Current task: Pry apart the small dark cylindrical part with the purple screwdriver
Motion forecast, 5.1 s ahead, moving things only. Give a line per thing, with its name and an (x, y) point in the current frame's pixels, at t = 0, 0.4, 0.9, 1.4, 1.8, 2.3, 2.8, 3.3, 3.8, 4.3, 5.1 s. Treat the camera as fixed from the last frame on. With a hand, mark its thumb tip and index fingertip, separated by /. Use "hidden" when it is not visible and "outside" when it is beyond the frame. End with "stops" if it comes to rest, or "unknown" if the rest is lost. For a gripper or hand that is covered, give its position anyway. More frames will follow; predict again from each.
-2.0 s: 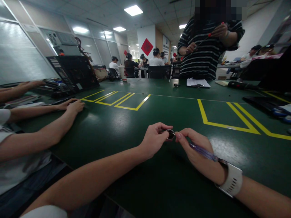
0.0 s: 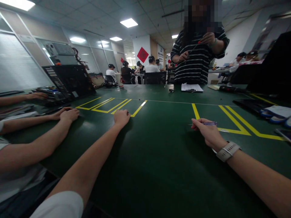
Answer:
small dark cylindrical part: hidden (130, 115) (166, 135) (165, 137) (164, 137) (162, 135) (163, 137) (163, 136) (163, 137) stops
purple screwdriver: (204, 124) (203, 124) (199, 131) (188, 146) (187, 143) (184, 142) (185, 141) stops
left hand: (129, 113)/(128, 114) (134, 117)/(133, 114) (172, 141)/(169, 135) (172, 142)/(168, 139) (171, 141)/(167, 140) (170, 139)/(166, 139) (169, 138)/(166, 139) (168, 138)/(166, 138) (170, 140)/(167, 140) (169, 139)/(166, 139) (170, 143)/(168, 142)
right hand: (191, 119)/(194, 124) (190, 120)/(193, 125) (183, 127)/(185, 130) (175, 140)/(173, 146) (175, 138)/(172, 143) (175, 137)/(171, 141) (176, 135)/(173, 140) stops

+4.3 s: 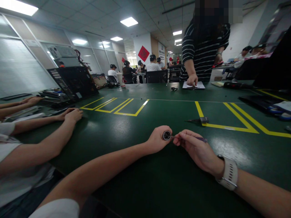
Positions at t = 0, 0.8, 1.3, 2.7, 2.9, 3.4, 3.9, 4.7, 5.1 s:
small dark cylindrical part: (166, 136) (168, 138) (167, 136) (167, 135) (166, 135) (168, 138) (168, 137) (169, 140) (169, 141)
left hand: (173, 138)/(170, 138) (174, 142)/(172, 141) (175, 140)/(171, 139) (171, 137)/(169, 137) (171, 137)/(169, 137) (172, 140)/(171, 140) (174, 140)/(171, 140) (174, 144)/(173, 143) (173, 146)/(173, 144)
right hand: (180, 133)/(179, 138) (180, 133)/(178, 138) (180, 133)/(179, 139) (182, 135)/(182, 142) (179, 136)/(180, 145) (178, 136)/(179, 146) (178, 137)/(179, 146) (180, 135)/(181, 143) (182, 133)/(182, 141)

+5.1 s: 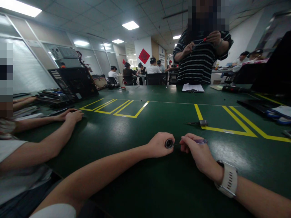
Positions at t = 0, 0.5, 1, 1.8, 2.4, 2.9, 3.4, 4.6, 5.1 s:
purple screwdriver: (191, 143) (194, 153) (188, 153) (189, 147) (188, 150) (189, 142) (188, 147) (190, 141) (191, 143)
left hand: (173, 149)/(173, 146) (172, 144)/(171, 143) (170, 143)/(171, 144) stops
right hand: (181, 136)/(181, 144) (183, 142)/(182, 151) (176, 145)/(178, 154) (177, 141)/(178, 149) (177, 142)/(178, 150) (179, 135)/(181, 142) (177, 140)/(177, 149) (180, 134)/(180, 141) (179, 136)/(179, 143)

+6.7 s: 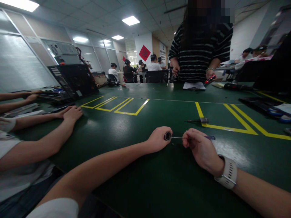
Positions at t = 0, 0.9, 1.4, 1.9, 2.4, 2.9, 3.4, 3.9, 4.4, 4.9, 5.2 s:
purple screwdriver: (194, 138) (194, 138) (191, 138) (192, 138) (194, 138) (194, 138) (192, 139) (191, 139) (191, 139) (195, 141) (187, 147)
right hand: (186, 131)/(187, 139) (185, 132)/(187, 139) (181, 133)/(181, 139) (184, 132)/(184, 139) (186, 132)/(186, 139) (186, 132)/(187, 139) (182, 134)/(183, 141) (181, 134)/(182, 142) (181, 134)/(182, 142) (184, 135)/(183, 136) (176, 143)/(175, 145)

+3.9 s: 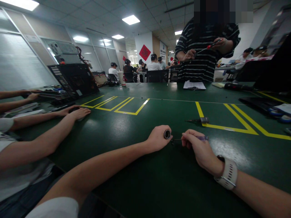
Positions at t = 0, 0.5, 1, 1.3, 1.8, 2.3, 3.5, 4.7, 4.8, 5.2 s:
purple screwdriver: (192, 139) (191, 139) (195, 141) (187, 147) (184, 149) (188, 146) (190, 142) (189, 138) (190, 137) (185, 148)
right hand: (182, 133)/(183, 141) (182, 134)/(183, 142) (184, 134)/(183, 136) (176, 143)/(175, 145) (175, 145)/(172, 146) (176, 141)/(176, 145) (177, 138)/(177, 143) (180, 134)/(179, 139) (180, 134)/(179, 139) (176, 142)/(175, 145)

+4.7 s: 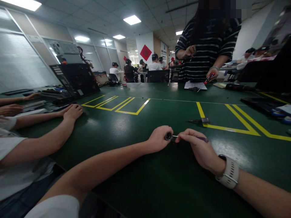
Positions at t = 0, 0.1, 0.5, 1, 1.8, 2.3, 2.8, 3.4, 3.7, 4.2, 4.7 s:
purple screwdriver: (191, 138) (191, 137) (186, 148) (191, 138) (191, 138) (191, 137) (192, 137) (192, 137) (194, 137) (192, 139) (191, 139)
left hand: (171, 138)/(170, 139) (172, 138)/(171, 139) (171, 138)/(171, 139) (172, 139)/(172, 140) (171, 140)/(172, 140) (170, 137)/(170, 138) (169, 137)/(170, 137) (167, 135)/(168, 135) (168, 134)/(168, 134) (172, 137)/(170, 136) (171, 140)/(171, 139)
right hand: (181, 134)/(180, 139) (181, 134)/(180, 139) (176, 142)/(176, 145) (181, 134)/(181, 139) (182, 135)/(182, 140) (182, 134)/(183, 138) (184, 133)/(184, 138) (185, 133)/(186, 138) (187, 133)/(188, 138) (183, 135)/(185, 143) (181, 136)/(183, 143)

